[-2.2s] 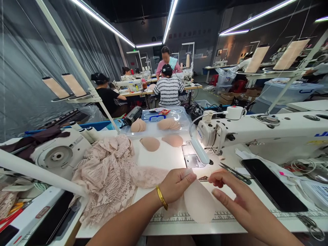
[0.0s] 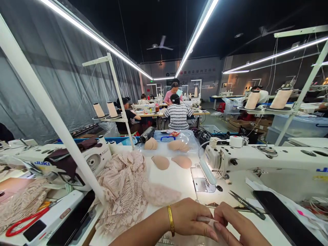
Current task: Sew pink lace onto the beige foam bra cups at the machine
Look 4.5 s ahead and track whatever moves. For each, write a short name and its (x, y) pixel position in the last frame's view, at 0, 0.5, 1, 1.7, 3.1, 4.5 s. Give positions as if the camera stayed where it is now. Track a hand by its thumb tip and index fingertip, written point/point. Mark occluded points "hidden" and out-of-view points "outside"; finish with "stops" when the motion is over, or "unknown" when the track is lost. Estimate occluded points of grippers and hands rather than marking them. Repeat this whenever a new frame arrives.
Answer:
beige foam bra cup: (220, 240) (220, 243) (215, 236) (225, 244) (218, 222) (220, 211)
pink lace piece with mesh lining: (205, 221) (214, 219) (236, 244) (241, 237) (229, 216) (225, 220)
left hand: (223, 240)/(213, 233) (203, 223)/outside (211, 225)/(207, 219) (213, 219)/(212, 217) (206, 194)/(209, 199) (206, 216)/(208, 216)
right hand: (216, 216)/(220, 228) (238, 242)/(233, 242) outside/(240, 239) (240, 232)/(240, 209) (228, 225)/(235, 207) (220, 192)/(215, 199)

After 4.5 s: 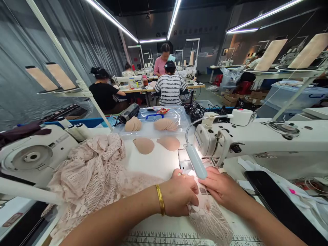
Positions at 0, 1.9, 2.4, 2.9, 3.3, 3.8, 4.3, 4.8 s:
beige foam bra cup: (205, 204) (206, 190) (202, 188) (201, 185) (200, 181) (198, 180) (193, 177) (196, 177)
pink lace piece with mesh lining: (210, 215) (211, 200) (206, 195) (205, 190) (203, 185) (202, 184) (190, 171) (193, 173)
left hand: (189, 210)/(190, 211) (190, 194)/(192, 197) (182, 185)/(185, 187) (179, 183)/(185, 183) (180, 179)/(185, 179) (180, 179)/(187, 181) (193, 194)/(185, 179) (197, 217)/(190, 186)

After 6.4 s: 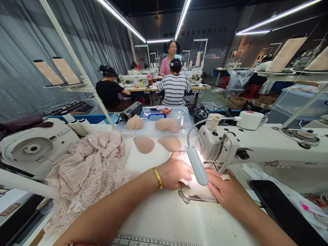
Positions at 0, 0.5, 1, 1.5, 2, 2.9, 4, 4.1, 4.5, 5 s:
pink lace piece with mesh lining: (195, 179) (194, 180) (193, 179) (193, 179) (193, 178) (193, 177) (194, 177) (193, 177) (192, 174) (192, 172)
left hand: (183, 181)/(184, 183) (180, 186)/(189, 188) (179, 185)/(185, 188) (182, 186)/(186, 188) (181, 187)/(187, 187) (183, 180)/(185, 182) (184, 181)/(187, 184) (183, 181)/(186, 184) (184, 183)/(188, 183) (186, 186)/(186, 186)
right hand: (210, 180)/(200, 175) (207, 185)/(204, 190) (204, 186)/(201, 191) (204, 185)/(202, 193) (208, 185)/(203, 189) (211, 180)/(200, 176) (213, 179)/(210, 179) (212, 179)/(211, 182) (212, 178)/(210, 179) (212, 181)/(207, 178)

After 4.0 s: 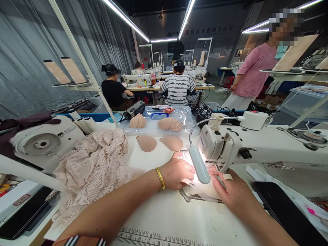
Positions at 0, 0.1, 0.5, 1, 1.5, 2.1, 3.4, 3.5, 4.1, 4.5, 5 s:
beige foam bra cup: (196, 180) (196, 180) (195, 177) (196, 177) (188, 167) (187, 157) (183, 152) stops
pink lace piece with mesh lining: (195, 176) (195, 176) (194, 173) (194, 171) (186, 163) (185, 154) (183, 152) stops
pink lace piece with mesh lining: (132, 174) (132, 174) (132, 174) (132, 174) (132, 174) (132, 174) (177, 234) (178, 235) (180, 229) outside (169, 229)
left hand: (185, 180)/(188, 182) (184, 179)/(187, 183) (186, 182)/(189, 182) (187, 185)/(187, 184) (195, 198)/(188, 196) (194, 180)/(189, 181) outside outside (167, 214)/(160, 199) (167, 212)/(154, 207) (157, 143)/(154, 139)
right hand: (214, 179)/(211, 179) (214, 178)/(212, 181) (214, 178)/(211, 178) (214, 181)/(209, 177) (211, 193)/(207, 200) (210, 184)/(206, 188) (189, 198)/(181, 200) (187, 202)/(185, 202) (197, 211)/(191, 211) (193, 224)/(189, 224) (183, 192)/(181, 184)

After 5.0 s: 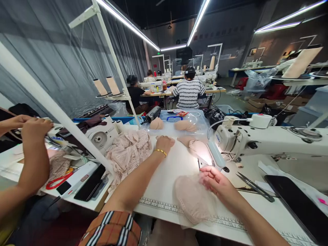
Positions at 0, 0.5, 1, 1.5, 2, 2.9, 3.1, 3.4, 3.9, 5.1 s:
pink lace piece with mesh lining: (194, 199) (196, 202) (195, 208) (189, 170) (190, 174) (191, 172) (192, 170) (196, 169) (198, 169) (203, 196)
beige foam bra cup: (168, 141) (189, 174) (188, 199) (193, 173) (196, 175) hidden hidden hidden hidden (203, 202)
left hand: (177, 140)/(174, 137) (184, 166)/(176, 165) (203, 200)/(205, 187) (193, 188)/(187, 181) (202, 175)/(198, 178) (206, 175)/(205, 175) (208, 171)/(205, 173) (208, 169)/(210, 170) (210, 167)/(208, 168) (191, 177)/(196, 179)
right hand: (203, 175)/(200, 171) (209, 170)/(202, 172) (208, 188)/(203, 182) (211, 184)/(200, 182) (222, 177)/(210, 178) (221, 176)/(212, 175) (221, 174)/(217, 179) (224, 173)/(223, 179) (224, 172)/(221, 176) (214, 201)/(217, 182)

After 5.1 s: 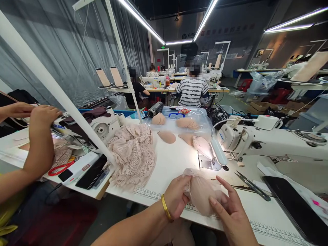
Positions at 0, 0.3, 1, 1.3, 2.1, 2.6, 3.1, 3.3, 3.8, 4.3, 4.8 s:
pink lace piece with mesh lining: (202, 191) (207, 192) (208, 189) (210, 189) (217, 193) (219, 189) (218, 185) (217, 183) (215, 178) (215, 178) (217, 176)
beige foam bra cup: (202, 196) (206, 196) (211, 195) (213, 196) (215, 186) (216, 183) (216, 180) (216, 178) (214, 174) (214, 174) (216, 173)
left hand: (193, 172)/(196, 174) (196, 173)/(199, 178) (204, 175)/(206, 176) (212, 178)/(210, 176) (201, 183)/(206, 184) (203, 179)/(206, 179) (203, 176)/(205, 176) (201, 171)/(204, 174) (198, 167)/(200, 171) (198, 165)/(200, 170) (211, 167)/(209, 173)
right hand: (214, 196)/(216, 179) (215, 196)/(217, 179) (219, 193)/(221, 178) (220, 195)/(223, 179) (221, 172)/(216, 175) (224, 171)/(217, 172) (227, 172)/(219, 173) (230, 172)/(219, 172) (226, 178)/(220, 184) (230, 176)/(225, 180) (232, 172)/(223, 167)

